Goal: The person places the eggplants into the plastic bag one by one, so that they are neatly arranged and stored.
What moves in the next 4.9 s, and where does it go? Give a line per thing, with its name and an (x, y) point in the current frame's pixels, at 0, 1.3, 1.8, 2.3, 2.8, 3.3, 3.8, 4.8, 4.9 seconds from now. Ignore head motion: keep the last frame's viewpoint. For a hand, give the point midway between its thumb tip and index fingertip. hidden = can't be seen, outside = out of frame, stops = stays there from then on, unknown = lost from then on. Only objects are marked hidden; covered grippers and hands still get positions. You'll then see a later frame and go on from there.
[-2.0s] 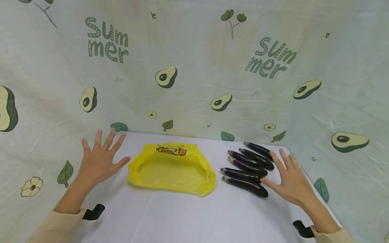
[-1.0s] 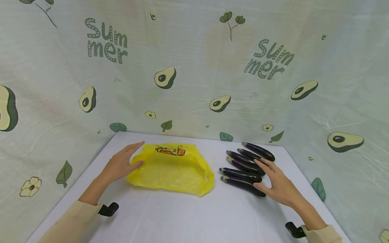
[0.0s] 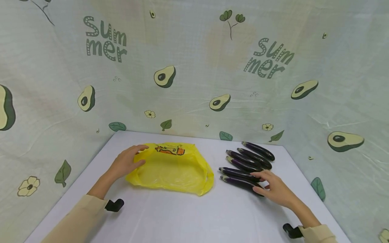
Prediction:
yellow plastic bag: (170, 169) (173, 168) (173, 168) (174, 167) (175, 166) (177, 166) (179, 166) stops
long purple eggplant: (244, 185) (243, 185) (242, 185) (241, 181) (234, 173) (219, 170) (209, 169) (203, 165) (203, 165)
left hand: (145, 156) (145, 162) (145, 161) (146, 160) (147, 160) (150, 160) (152, 160) stops
right hand: (254, 183) (254, 191) (252, 193) (251, 188) (245, 182) (229, 179) (216, 177) (205, 171) (206, 171)

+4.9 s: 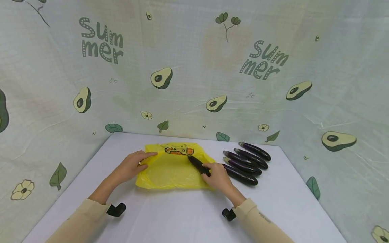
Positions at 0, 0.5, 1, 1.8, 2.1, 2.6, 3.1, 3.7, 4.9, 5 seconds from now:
right hand: (203, 172) (205, 172) (204, 168) (205, 166) (205, 165) (217, 166) (243, 169) (251, 179) (249, 182) (249, 183)

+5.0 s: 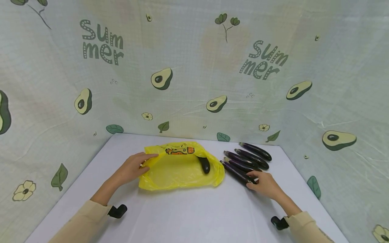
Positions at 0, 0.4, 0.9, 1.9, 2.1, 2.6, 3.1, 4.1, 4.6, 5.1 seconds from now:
long purple eggplant: (238, 174) (239, 172) (236, 168) (222, 167) (219, 168) (214, 169) (211, 169) (202, 167) (199, 168) (198, 169)
right hand: (249, 183) (250, 182) (248, 178) (233, 177) (231, 177) (224, 178) (221, 179) (209, 175) (206, 176) (206, 178)

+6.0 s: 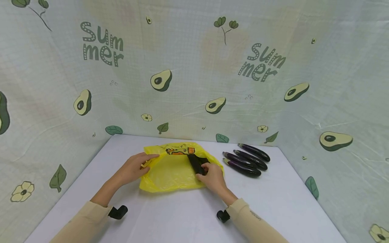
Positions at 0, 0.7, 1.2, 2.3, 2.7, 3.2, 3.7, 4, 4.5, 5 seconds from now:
right hand: (199, 174) (198, 171) (199, 171) (241, 168) (254, 170) (255, 173) (255, 175) (254, 175) (253, 176) (251, 177)

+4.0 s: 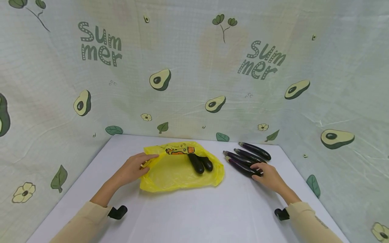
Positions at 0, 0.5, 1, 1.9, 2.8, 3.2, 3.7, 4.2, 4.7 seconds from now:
long purple eggplant: (243, 168) (242, 169) (240, 170) (229, 167) (214, 168) (209, 168) (203, 168) (198, 167) (194, 167)
right hand: (255, 174) (253, 175) (252, 176) (239, 174) (223, 174) (219, 175) (212, 175) (205, 175) (200, 176)

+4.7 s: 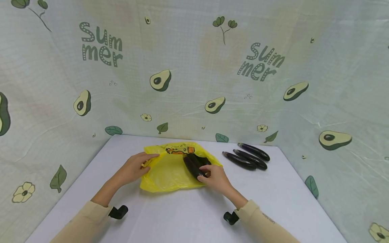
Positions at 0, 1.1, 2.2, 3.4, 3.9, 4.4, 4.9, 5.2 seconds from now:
right hand: (199, 176) (193, 176) (190, 170) (242, 164) (248, 165) (249, 166) stops

